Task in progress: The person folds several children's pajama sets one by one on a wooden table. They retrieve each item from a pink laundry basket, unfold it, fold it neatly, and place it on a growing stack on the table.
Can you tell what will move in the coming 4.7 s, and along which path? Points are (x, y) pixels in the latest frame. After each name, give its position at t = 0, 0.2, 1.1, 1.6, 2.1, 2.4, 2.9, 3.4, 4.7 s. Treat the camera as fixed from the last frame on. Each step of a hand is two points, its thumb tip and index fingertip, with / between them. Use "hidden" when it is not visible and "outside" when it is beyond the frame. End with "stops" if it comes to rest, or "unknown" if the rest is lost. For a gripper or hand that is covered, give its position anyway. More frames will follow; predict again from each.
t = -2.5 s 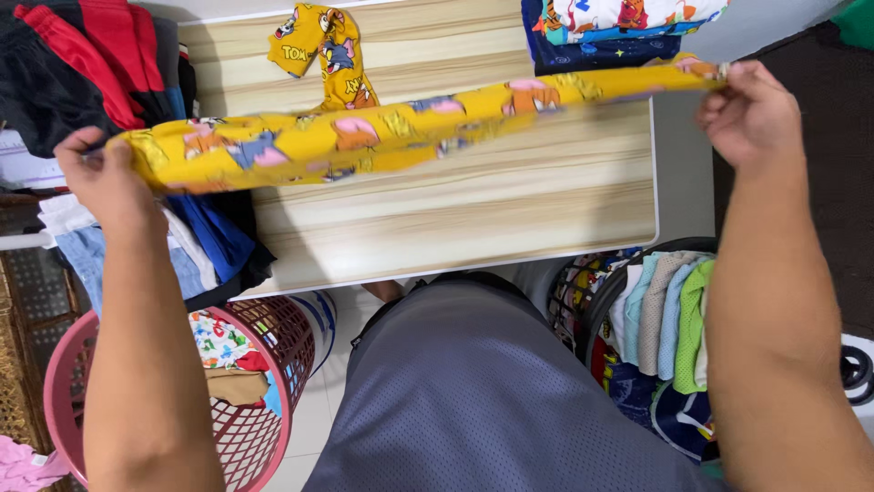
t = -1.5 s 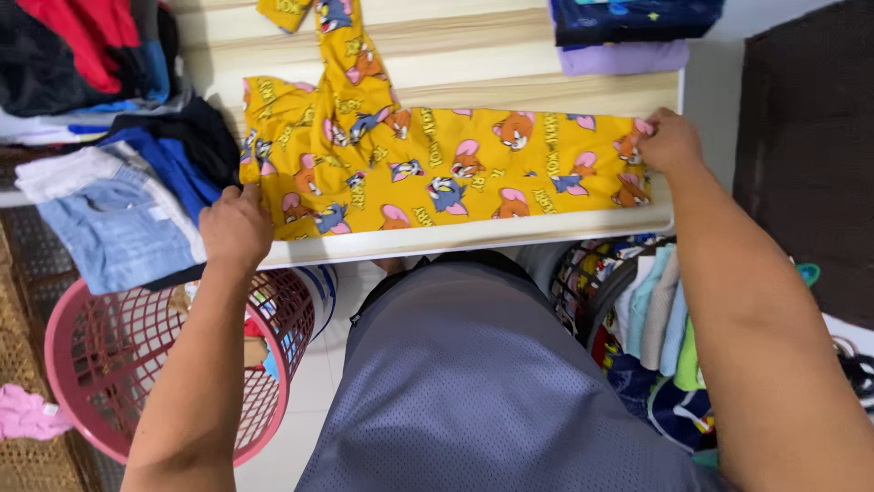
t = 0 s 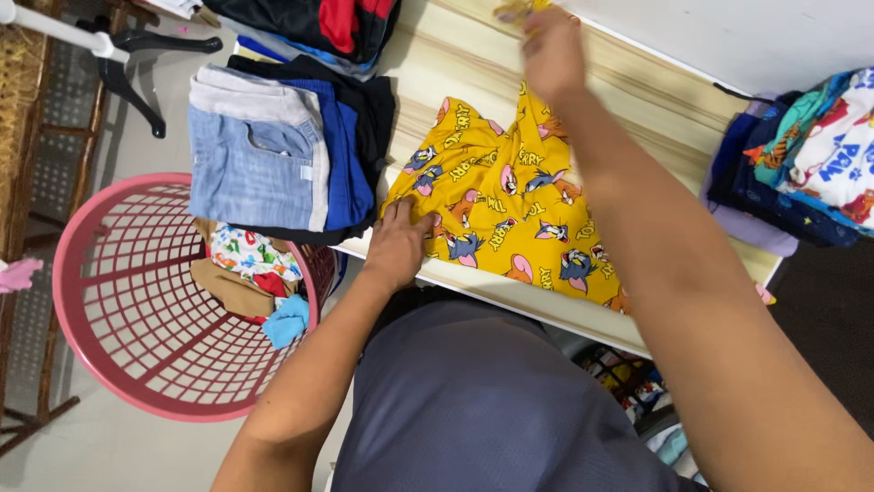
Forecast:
yellow Tom and Jerry pajama pants: (512, 212) (530, 212) (594, 241) (598, 247) (622, 261) (595, 243) (610, 248) (632, 256) (617, 265)
left hand: (421, 242)/(433, 216) (422, 239)/(425, 214) (518, 251)/(524, 234) (514, 248)/(515, 239) (523, 259)/(524, 249) (510, 238)/(505, 216) (432, 175)/(423, 173) (408, 183)/(402, 160) (418, 158)/(416, 163)
right hand: (538, 46)/(538, 30) (791, 68)/(812, 66) (725, 324)/(745, 330) (715, 321)/(727, 321) (821, 321)/(824, 323) (820, 305)/(823, 307) (816, 308)/(812, 306) (869, 317)/(870, 313) (792, 388)/(794, 374)

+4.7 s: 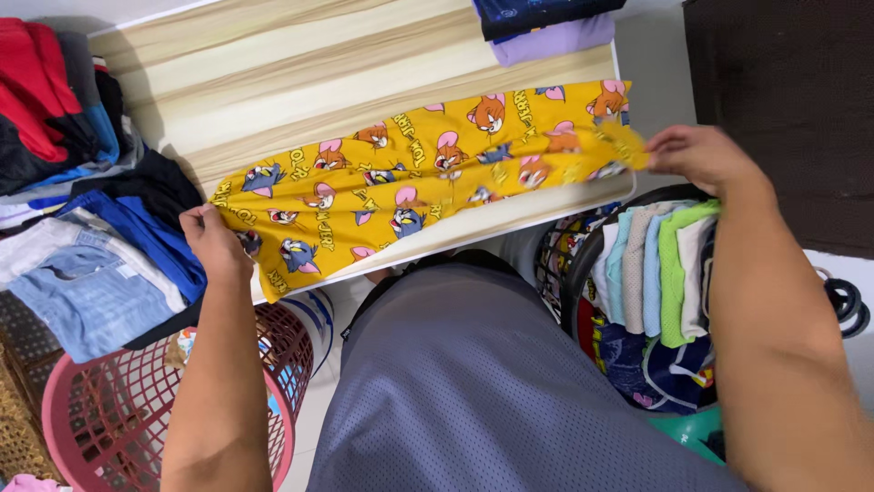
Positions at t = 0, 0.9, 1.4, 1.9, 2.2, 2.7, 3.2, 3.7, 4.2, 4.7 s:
yellow Tom and Jerry pajama pants: (423, 171) (427, 175) (419, 173) (417, 172) (430, 165) (417, 163) (397, 143) (398, 142) (405, 156) (397, 158)
left hand: (209, 206)/(211, 211) (201, 219)/(184, 215) (197, 192)/(182, 190) (205, 179)/(188, 172) (262, 170)/(244, 149) (215, 194)/(216, 182) (214, 253)/(215, 247) (256, 231)/(256, 221) (245, 237)/(241, 229) (176, 165)/(179, 169)
right hand: (657, 159)/(651, 147) (673, 145)/(673, 142) (630, 120)/(627, 111) (619, 90)/(628, 87) (608, 102)/(619, 83) (635, 89)/(637, 74) (644, 153)/(631, 140) (582, 141)/(597, 129) (579, 126)/(602, 114) (580, 123)/(602, 114)

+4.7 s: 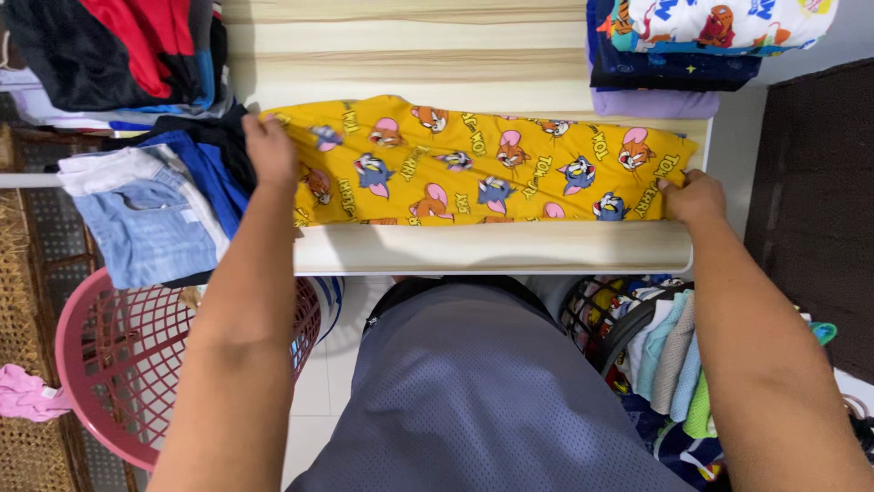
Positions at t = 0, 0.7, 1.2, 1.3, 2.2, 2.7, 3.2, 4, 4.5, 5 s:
yellow Tom and Jerry pajama pants: (481, 165) (482, 161) (484, 163) (479, 162) (495, 164) (472, 165) (475, 164) (424, 163) (429, 168) (410, 170)
left hand: (275, 113)/(273, 117) (304, 167)/(294, 167) (318, 195)/(309, 174) (339, 207)/(336, 191) (349, 225)/(350, 213) (365, 215)/(361, 198) (362, 221)/(359, 208) (352, 232)/(344, 224) (378, 224)/(377, 219) (375, 221)/(369, 189)
right hand: (661, 183)/(684, 180) (663, 181)/(683, 181) (664, 180)/(683, 178) (664, 179)/(682, 176) (681, 183)/(697, 181) (603, 180)/(617, 167) (609, 170)/(633, 161) (515, 172)/(542, 149) (482, 185)/(491, 164) (444, 189)/(465, 166)

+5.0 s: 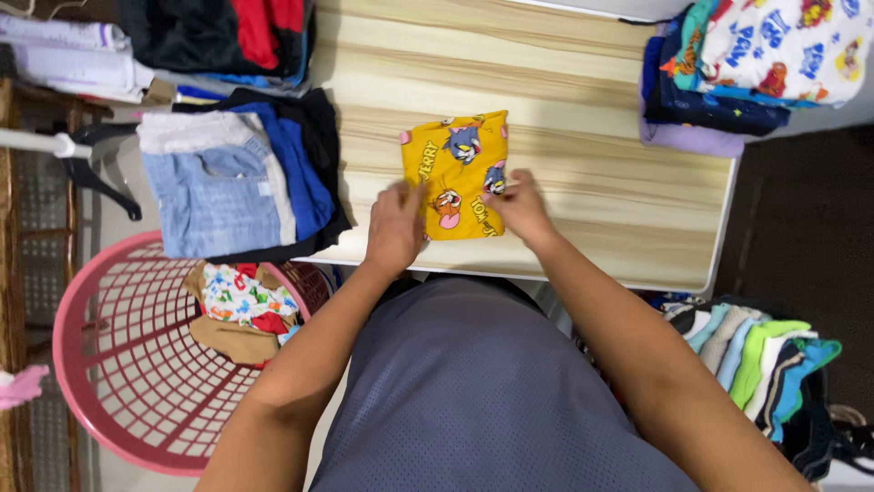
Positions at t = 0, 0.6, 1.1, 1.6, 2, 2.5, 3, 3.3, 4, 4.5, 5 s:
yellow Tom and Jerry pajama pants: (457, 175) (505, 170) (619, 200) (759, 60) (776, 55) (763, 37) hidden hidden hidden hidden hidden
white dinosaur-print pajama pants: (246, 295) (246, 295) (246, 295) (246, 295) (246, 295) (246, 295) (246, 295) (246, 295) (246, 295) (231, 288) (280, 344)
left hand: (420, 221)/(419, 189) (445, 186)/(483, 169) (574, 204)/(599, 192) (769, 16)/outside (672, 115)/(675, 82) (393, 314)/(387, 303) (316, 333)/(314, 338) (337, 318)/(328, 316) (340, 307)/(334, 298) (300, 276)/(293, 272) (400, 298)/(379, 271)
right hand: (485, 197)/(506, 178) (518, 250)/(499, 231) (678, 213)/(661, 188) (858, 48)/outside (747, 39)/outside (695, 58)/(741, 6) (428, 248)/(424, 229) (398, 260)/(394, 242) (395, 252)/(391, 238) (389, 253)/(381, 241) (406, 270)/(377, 261)

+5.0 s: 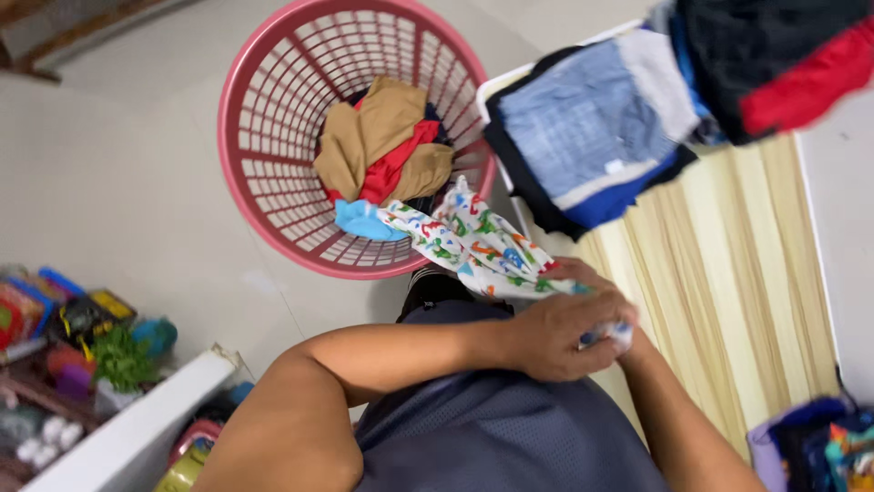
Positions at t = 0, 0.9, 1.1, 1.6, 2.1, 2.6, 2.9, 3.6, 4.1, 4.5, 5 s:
white dinosaur-print pajama pants: (492, 253) outside outside outside outside outside outside (727, 374) (737, 374) (691, 319) (731, 364)
left hand: (613, 353)/(625, 318) (820, 446)/outside outside (862, 481)/outside outside outside outside (625, 271)/(634, 250) (608, 266)/(609, 258) (609, 244)/(621, 231) (663, 196)/(681, 186)
right hand: (567, 307)/(555, 273) outside outside outside outside outside outside (670, 450)/(679, 460) (766, 448)/(764, 451) (735, 463)/(740, 475) outside

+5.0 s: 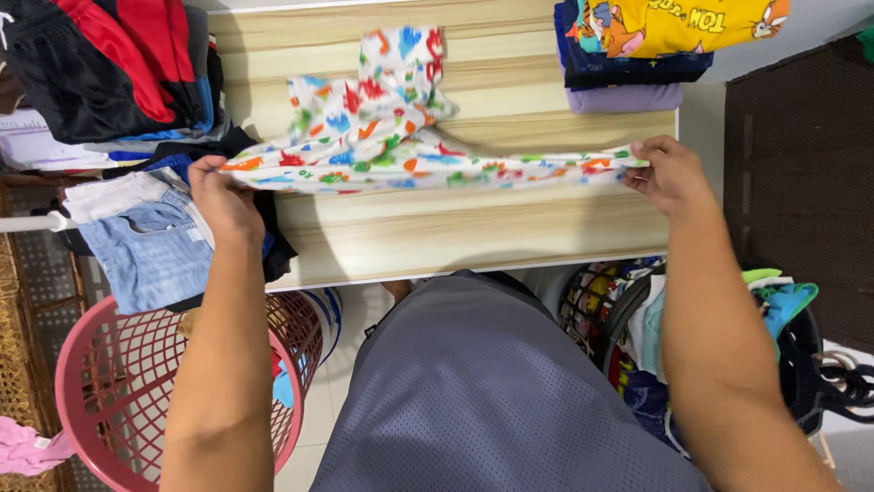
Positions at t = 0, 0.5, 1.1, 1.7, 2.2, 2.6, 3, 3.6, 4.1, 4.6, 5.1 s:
white dinosaur-print pajama pants: (403, 148) (403, 164) (407, 162) (434, 179) (449, 180) (441, 177) (445, 120) (430, 168) stops
left hand: (228, 174)/(219, 158) (242, 180)/(244, 167) (233, 170)/(227, 165) (338, 255)/(333, 240) (345, 248)/(341, 237) (264, 184)/(253, 167) (189, 44)/(188, 30) (323, 226)/(319, 207) (319, 226)/(316, 207) (313, 229)/(314, 212) (386, 110)/(354, 94)
right hand: (635, 148)/(640, 151) (607, 151)/(606, 147) (602, 125)/(614, 120) (652, 219)/(652, 211) (622, 195)/(636, 201) (670, 154)/(678, 155) (722, 78)/(732, 59) (615, 208)/(615, 196) (618, 162)/(634, 149) (629, 136)/(642, 131) (571, 173)/(577, 159)

